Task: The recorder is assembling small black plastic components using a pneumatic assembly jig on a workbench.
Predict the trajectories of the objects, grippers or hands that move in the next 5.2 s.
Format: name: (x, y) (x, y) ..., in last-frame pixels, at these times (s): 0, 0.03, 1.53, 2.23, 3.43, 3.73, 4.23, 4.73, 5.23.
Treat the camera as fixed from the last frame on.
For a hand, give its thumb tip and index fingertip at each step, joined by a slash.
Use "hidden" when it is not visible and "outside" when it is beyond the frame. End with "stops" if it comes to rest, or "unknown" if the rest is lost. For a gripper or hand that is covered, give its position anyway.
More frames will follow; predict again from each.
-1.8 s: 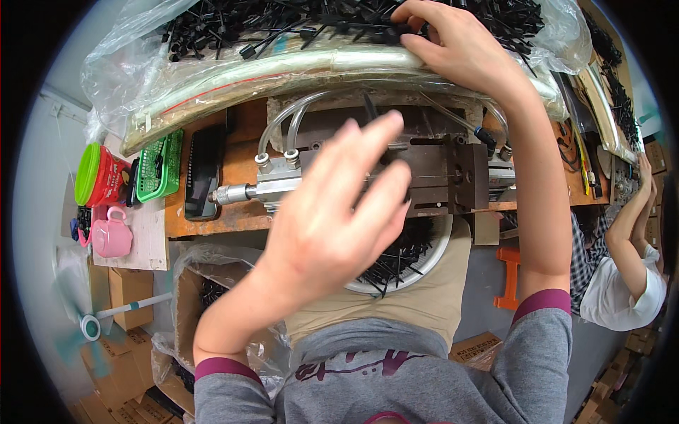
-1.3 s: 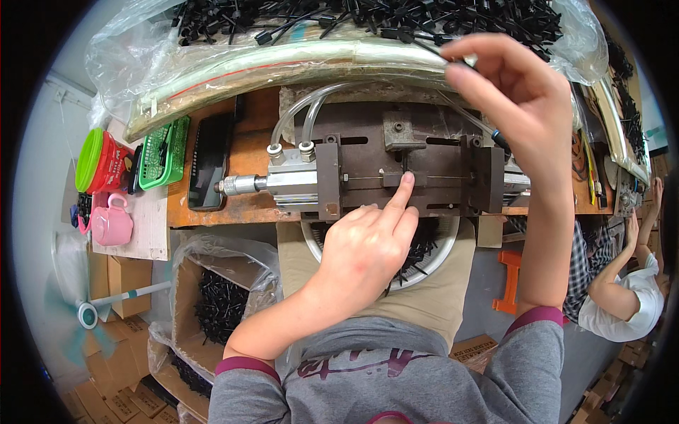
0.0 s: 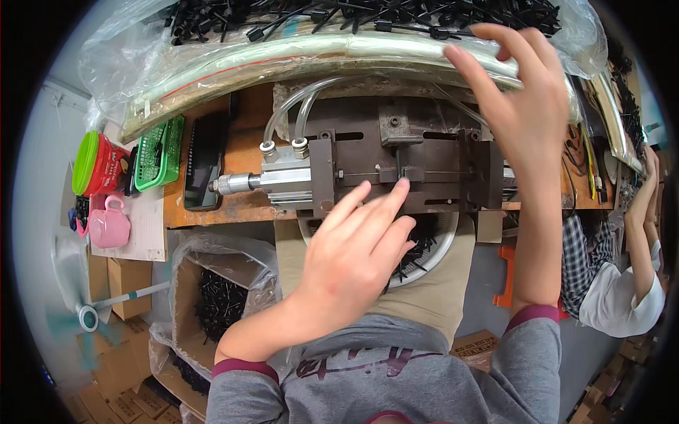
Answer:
black plastic stem with cap: (454, 33) (454, 33) (454, 33) (404, 179) hidden hidden hidden hidden hidden
black plastic stem with cap: hidden hidden (419, 39) (353, 159) hidden hidden hidden hidden hidden
black plastic stem with cap: hidden hidden hidden hidden (393, 164) (403, 170) (407, 158) hidden hidden
black plastic stem with cap: hidden hidden hidden hidden hidden hidden (463, 16) (394, 185) (403, 168)
black plastic stem with cap: hidden hidden hidden hidden hidden hidden (504, 34) (519, 143) (500, 162)
left hand: (402, 241)/(405, 218) (401, 242)/(404, 221) (400, 54)/(416, 34) (367, 210)/(371, 178) (380, 249)/(391, 219) (396, 238)/(401, 216) (414, 242)/(421, 184) (388, 231)/(403, 202) (397, 230)/(402, 212)
right hand: (454, 64)/(477, 46) (442, 51)/(468, 32) (452, 181)/(477, 105) (399, 235)/(397, 217) (418, 164)/(423, 132) (399, 15)/outside (506, 26)/(505, 19) (496, 155)/(504, 137) (546, 188)/(499, 136)

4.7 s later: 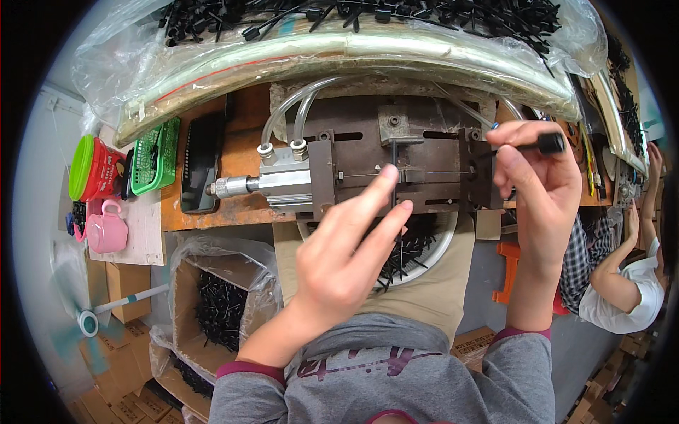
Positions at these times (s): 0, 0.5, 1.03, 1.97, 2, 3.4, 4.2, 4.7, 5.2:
black plastic stem with cap: (395, 185) (403, 168) (404, 166) hidden hidden hidden hidden hidden hidden
black plastic stem with cap: (525, 146) (505, 165) (473, 192) (411, 187) (411, 187) hidden hidden hidden hidden
black plastic stem with cap: hidden hidden hidden (396, 90) (396, 90) (406, 186) hidden hidden hidden
bunch of black plastic stems: hidden hidden hidden hidden hidden outside (458, 78) (458, 58) (499, 144)
left hand: (389, 233)/(405, 203) (398, 231)/(403, 212) (411, 232)/(415, 196) (401, 94)/(391, 67) (403, 133)/(397, 96) (411, 255)/(415, 228) (405, 126)/(388, 38) (426, 71)/(415, 38) (397, 242)/(401, 223)
right hand: (498, 156)/(506, 137) (549, 190)/(501, 136) (456, 237)/(473, 210) (457, 141)/(460, 112) (475, 104)/(476, 78) outside (495, 47)/(479, 44) (510, 51)/(488, 38) (547, 139)/(525, 123)

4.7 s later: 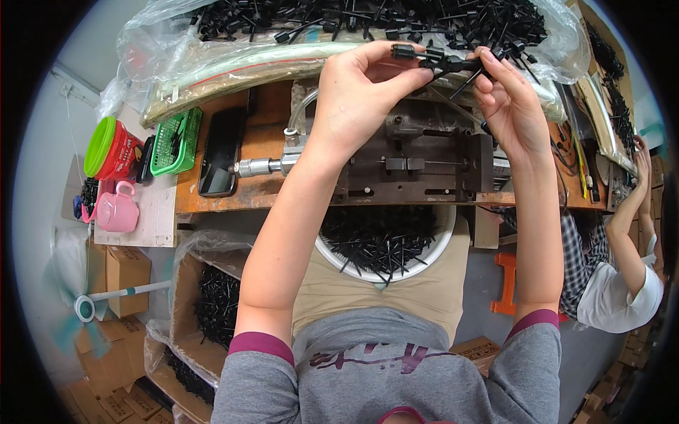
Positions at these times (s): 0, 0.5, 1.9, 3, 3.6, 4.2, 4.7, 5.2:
bunch of black plastic stems: (451, 66) (488, 138) (491, 189) (500, 189) (479, 198) (505, 193) (445, 211) (499, 194)
left hand: (425, 75)/(417, 50) (399, 226)/(403, 207) (399, 222)/(401, 207) (398, 221)/(406, 203) (426, 273)/(440, 234) (402, 224)/(406, 203) (432, 248)/(435, 214) (399, 223)/(407, 200)
right hand: (493, 58)/(476, 49) (529, 132)/(510, 119) (520, 175)/(506, 170) (514, 177)/(503, 175) (468, 205)/(464, 202) (483, 198)/(497, 181) (440, 228)/(444, 198) (493, 190)/(494, 180)

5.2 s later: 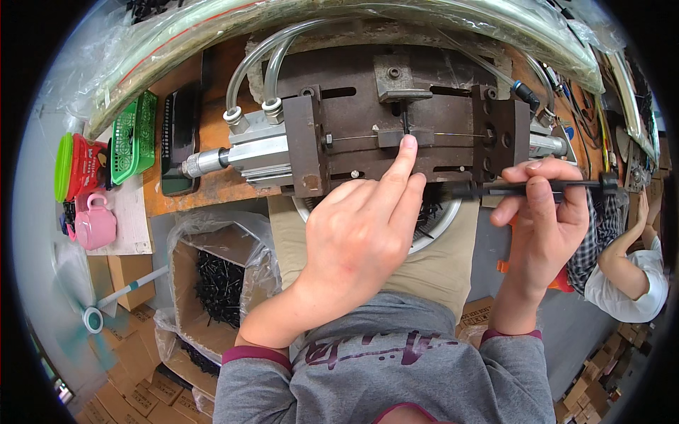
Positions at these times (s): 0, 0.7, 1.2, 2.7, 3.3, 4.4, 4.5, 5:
bunch of black plastic stems: (536, 189) (561, 173) (524, 206) hidden hidden hidden hidden hidden
black plastic stem with cap: hidden (413, 162) (408, 137) hidden hidden hidden hidden hidden
black plastic stem with cap: hidden hidden hidden hidden (406, 79) (411, 122) stops
left hand: (400, 210)/(409, 183) (413, 248)/(421, 215) (424, 228)/(430, 187) outside (396, 112)/(401, 60) (411, 199)/(412, 180) (409, 199)/(411, 180) (413, 207)/(412, 189)
right hand: (529, 182)/(530, 167) (550, 160)/(530, 133) (510, 182)/(513, 149) (414, 204)/(415, 187) (504, 413)/outside unknown

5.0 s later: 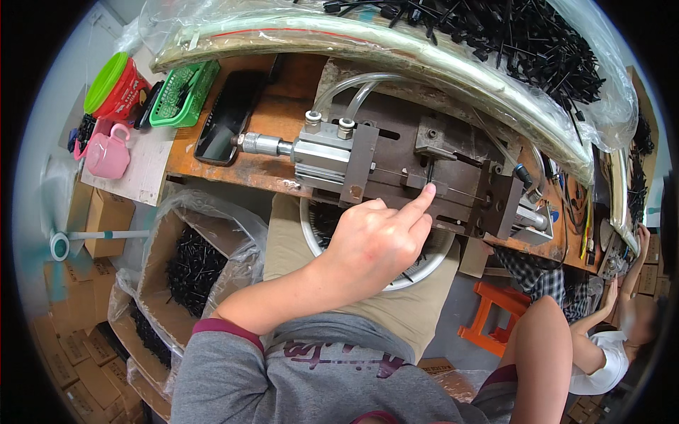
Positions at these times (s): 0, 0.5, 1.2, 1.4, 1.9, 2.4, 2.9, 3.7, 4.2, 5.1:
bunch of black plastic stems: hidden hidden (488, 53) (535, 39) (529, 97) (537, 61) (579, 50) (507, 187) (492, 201) (498, 228)
black plastic stem with cap: hidden hidden hidden hidden hidden (453, 30) (431, 177) (437, 171) hidden hidden
black plastic stem with cap: hidden hidden hidden hidden hidden hidden hidden hidden (452, 223) (427, 192)
left hand: (414, 241)/(418, 227) (405, 291)/(422, 252) (404, 294)/(423, 272) (407, 291)/(426, 269) (499, 101)/(503, 53) (479, 51)/(473, 28) (414, 247)/(424, 223) (435, 255)/(452, 204) (429, 280)/(449, 248) (421, 264)/(442, 236)

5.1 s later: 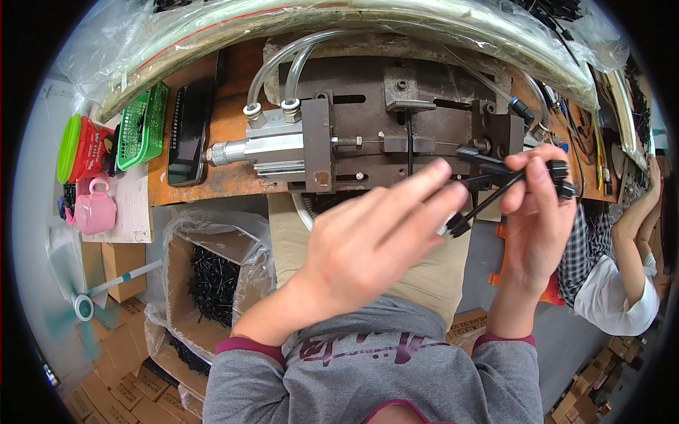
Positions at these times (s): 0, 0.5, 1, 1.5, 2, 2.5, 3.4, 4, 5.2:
bunch of black plastic stems: (504, 178) (514, 167) (508, 190) (539, 163) (539, 211) (500, 238) hidden hidden hidden
black plastic stem with cap: hidden hidden (417, 178) (414, 178) (413, 133) hidden hidden hidden hidden
bent black plastic stem: hidden hidden hidden (377, 299) (439, 235) (426, 297) (382, 266) (357, 217) hidden
left hand: (423, 237)/(440, 201) (409, 219)/(414, 196) (413, 239)/(399, 168) (410, 245)/(413, 216) (412, 208)/(413, 183) (424, 237)/(434, 205) (412, 269)/(403, 214) (347, 239)/(387, 243) (132, 120)/(106, 100)
right hand: (536, 164)/(529, 146) (546, 161)/(538, 140) (548, 164)/(535, 155) (565, 159)/(541, 149) (518, 189)/(533, 166) (483, 200)/(479, 166) (427, 212)/(430, 192) (372, 223)/(367, 191) outside/(185, 411)

